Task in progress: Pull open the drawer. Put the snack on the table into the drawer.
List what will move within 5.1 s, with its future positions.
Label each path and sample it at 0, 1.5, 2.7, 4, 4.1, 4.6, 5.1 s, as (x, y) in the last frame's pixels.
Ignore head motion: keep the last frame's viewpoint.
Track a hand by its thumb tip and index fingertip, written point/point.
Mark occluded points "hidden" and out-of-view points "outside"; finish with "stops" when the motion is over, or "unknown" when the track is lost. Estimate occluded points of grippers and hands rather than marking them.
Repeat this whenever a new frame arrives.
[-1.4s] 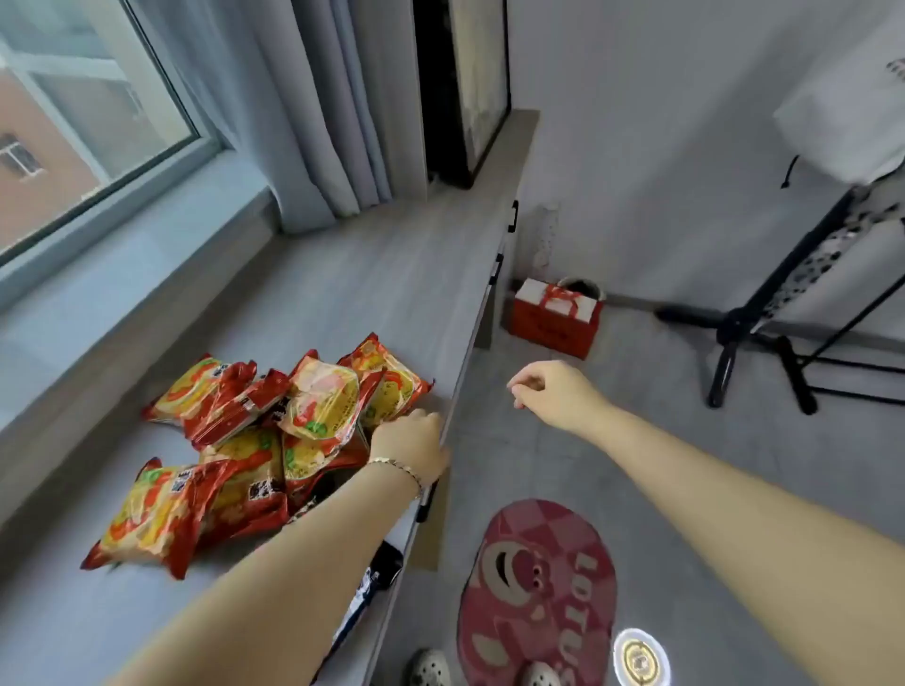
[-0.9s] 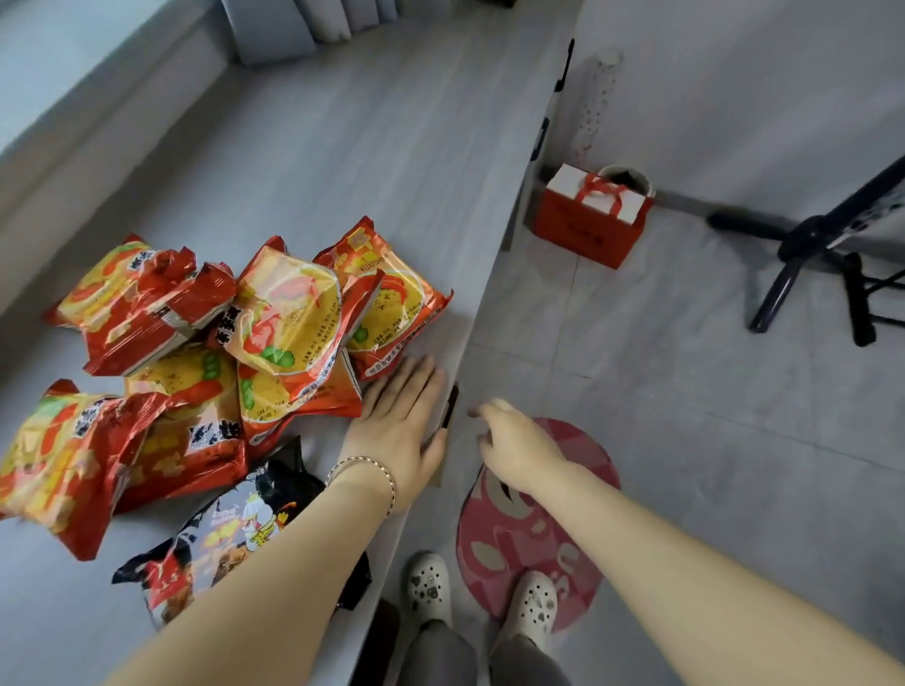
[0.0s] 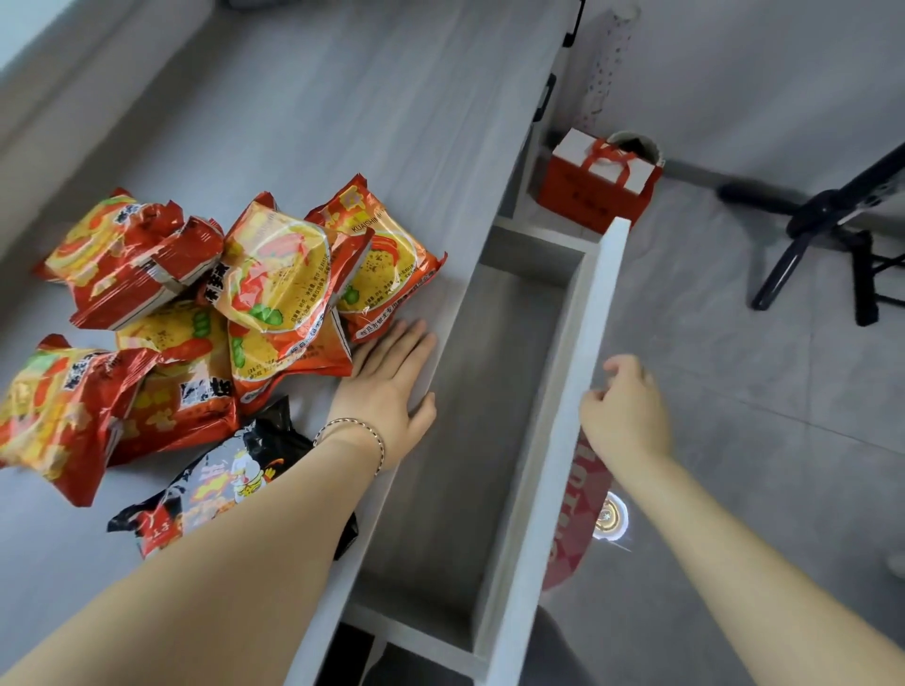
gray wooden drawer: (474, 438) (578, 465) stops
black noodle packet: (233, 495) (233, 495) (395, 453) (514, 467) stops
red and yellow noodle packet: (280, 280) (280, 280) (518, 315) (658, 388) stops
red and yellow noodle packet: (287, 354) (287, 354) (485, 412) (617, 444) stops
red and yellow noodle packet: (376, 260) (376, 260) (376, 260) (376, 260) (376, 260) (349, 265) (606, 399)
red and yellow noodle packet: (150, 276) (150, 276) (150, 276) (150, 276) (150, 276) (161, 279) (482, 371)
left hand: (434, 389)/(427, 330) (336, 434)/(308, 407) (403, 423)/(371, 404) (433, 341)/(429, 309) (353, 316)/(345, 276) (225, 333)/(213, 253) (489, 436)/(522, 363)
right hand: (598, 388)/(594, 372) (453, 395)/(458, 368) (541, 369)/(534, 374) (520, 344)/(538, 311) (429, 312)/(460, 264) (339, 326)/(379, 237) (561, 419)/(631, 383)

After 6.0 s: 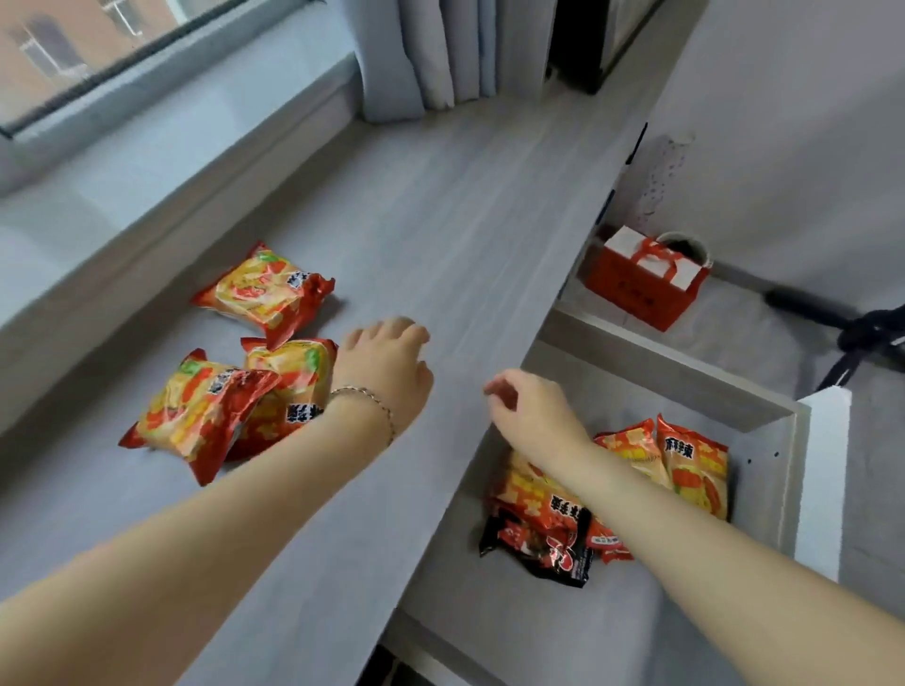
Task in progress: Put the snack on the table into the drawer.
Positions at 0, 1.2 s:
red and yellow noodle packet: (198, 412) (504, 449)
red and yellow noodle packet: (286, 393) (628, 438)
left hand: (427, 354)/(426, 322) (549, 525)/(553, 432)
right hand: (496, 394)/(483, 391) (639, 437)/(645, 464)

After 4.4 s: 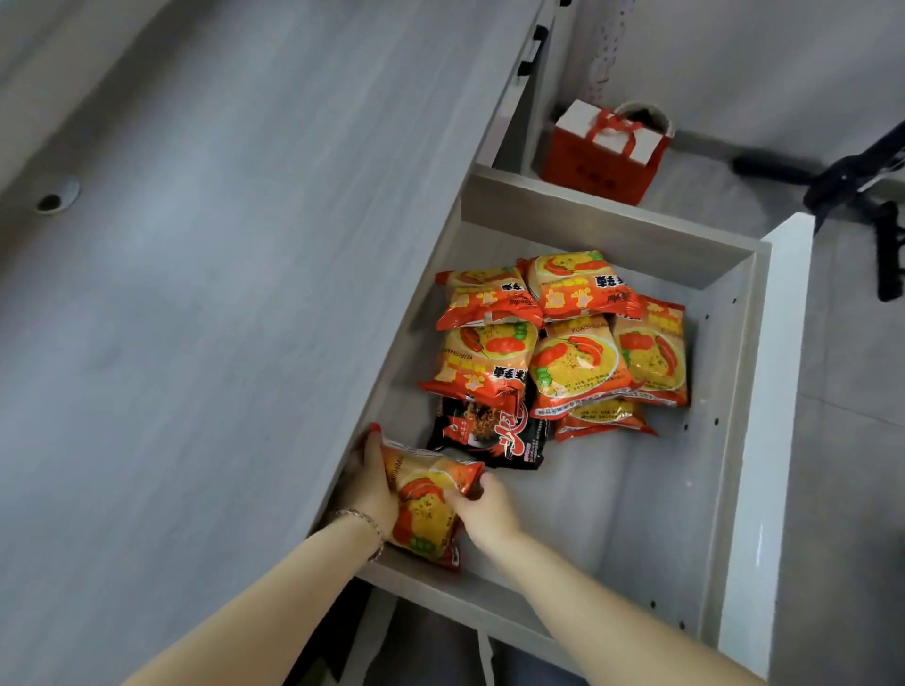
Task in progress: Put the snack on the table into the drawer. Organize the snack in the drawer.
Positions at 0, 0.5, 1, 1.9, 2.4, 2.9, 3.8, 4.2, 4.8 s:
red and yellow noodle packet: (578, 366) (578, 366) (578, 366) (578, 366) (578, 366) (569, 382) (509, 522) (507, 532) (541, 523)
red and yellow noodle packet: (484, 364) (484, 364) (480, 381) (414, 494) (409, 490) (407, 496) (403, 493) (398, 491) (417, 480)
left hand: (394, 484)/(375, 427) (451, 494)/(434, 452) (437, 368)/(448, 397) (428, 465)/(417, 398) (442, 497)/(413, 447) (482, 393)/(476, 375) (449, 481)/(441, 426) (448, 488)/(438, 426) (473, 439)/(467, 403)
right hand: (437, 485)/(453, 476) (490, 411)/(492, 433) (481, 408)/(484, 425) (430, 509)/(440, 479) (542, 411)/(554, 416) (588, 387)/(602, 375) (531, 520)/(512, 489) (512, 507)/(502, 484) (603, 414)/(604, 406)

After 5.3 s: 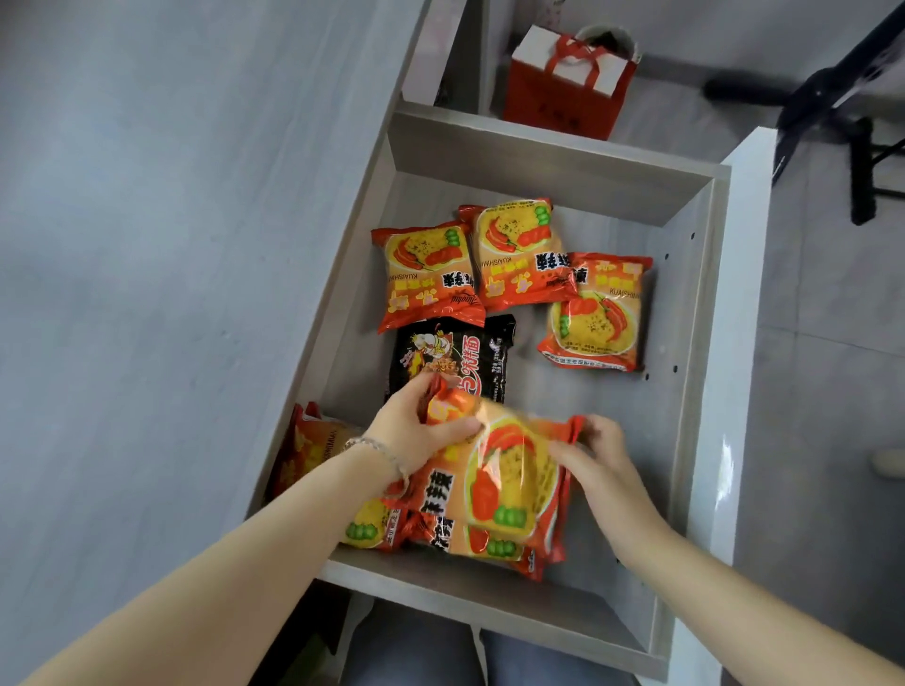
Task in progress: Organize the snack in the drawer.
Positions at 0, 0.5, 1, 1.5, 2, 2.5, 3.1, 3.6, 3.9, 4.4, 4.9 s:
black noodle packet: (450, 368) (450, 368) (457, 379) (548, 386) (535, 367) (535, 367) (535, 367) (535, 367) (535, 367) (531, 379) (520, 328)
red and yellow noodle packet: (495, 474) (477, 529) (484, 510) stops
red and yellow noodle packet: (428, 274) (428, 274) (428, 274) (431, 281) (444, 302) (396, 375) (393, 383) (387, 386) hidden hidden hidden
red and yellow noodle packet: (518, 253) (518, 253) (518, 253) (518, 253) (518, 253) (518, 253) (516, 241) (443, 291) (399, 370) (396, 364) (377, 372)
left hand: (482, 419)/(465, 386) (469, 476)/(448, 449) (421, 315)/(381, 300) (396, 294)/(398, 272) (415, 262)/(426, 256) (395, 374)/(409, 337) (434, 362)/(405, 351) (454, 290)/(410, 265) (393, 363)/(458, 334) (450, 401)/(434, 344) (434, 397)/(404, 339)
right hand: (541, 439)/(554, 417) (485, 464)/(486, 466) (502, 371)/(507, 387) (597, 365)/(605, 369) (443, 347)/(487, 266) (438, 359)/(438, 356) (521, 270)/(517, 284) (457, 371)/(452, 353) (530, 386)/(521, 364) (528, 393)/(580, 362) (533, 316)/(547, 297)

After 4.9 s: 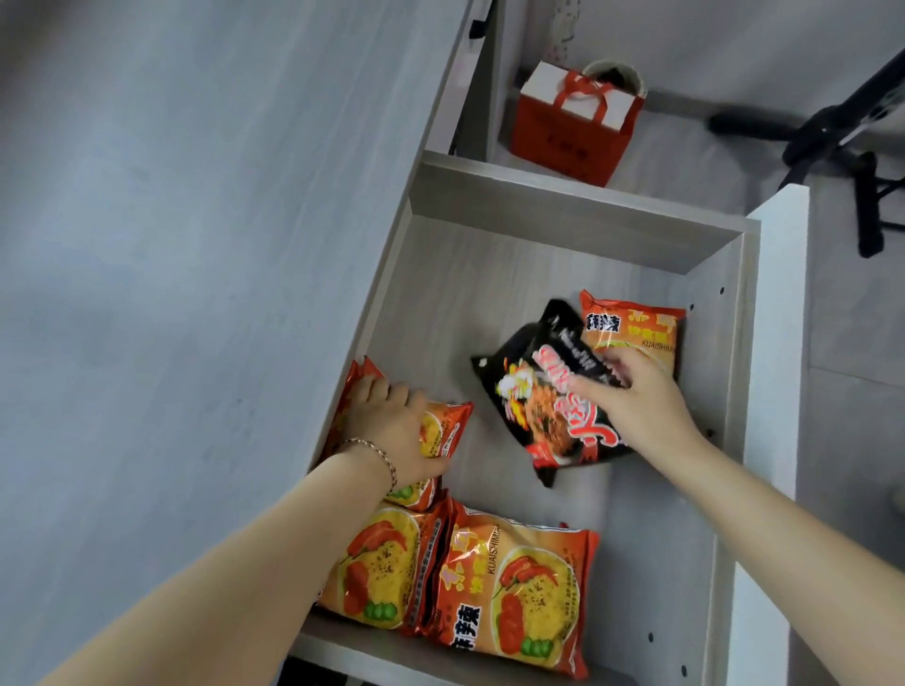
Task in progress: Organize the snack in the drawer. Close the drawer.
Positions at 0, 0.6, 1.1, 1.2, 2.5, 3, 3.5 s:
gray wooden drawer: (526, 431) (526, 431) (526, 431) (526, 431) (526, 431) (501, 432) (394, 401)
black noodle packet: (554, 396) (428, 329) (424, 327) (424, 327) (424, 327) (424, 327) hidden
red and yellow noodle packet: (633, 342) (633, 342) (623, 358) (604, 362) (494, 462) (494, 462) hidden
left hand: (455, 457)/(423, 391) (457, 420)/(436, 338) (464, 409)/(444, 351) (462, 408)/(440, 355) (496, 410)/(499, 346) (328, 401)/(293, 327) (308, 396)/(292, 324)
right hand: (563, 377)/(577, 356) (441, 335)/(466, 323) (566, 364)/(662, 322) (559, 376)/(638, 315) (718, 449)/(757, 397) (672, 439)/(740, 403) (441, 382)/(432, 325)

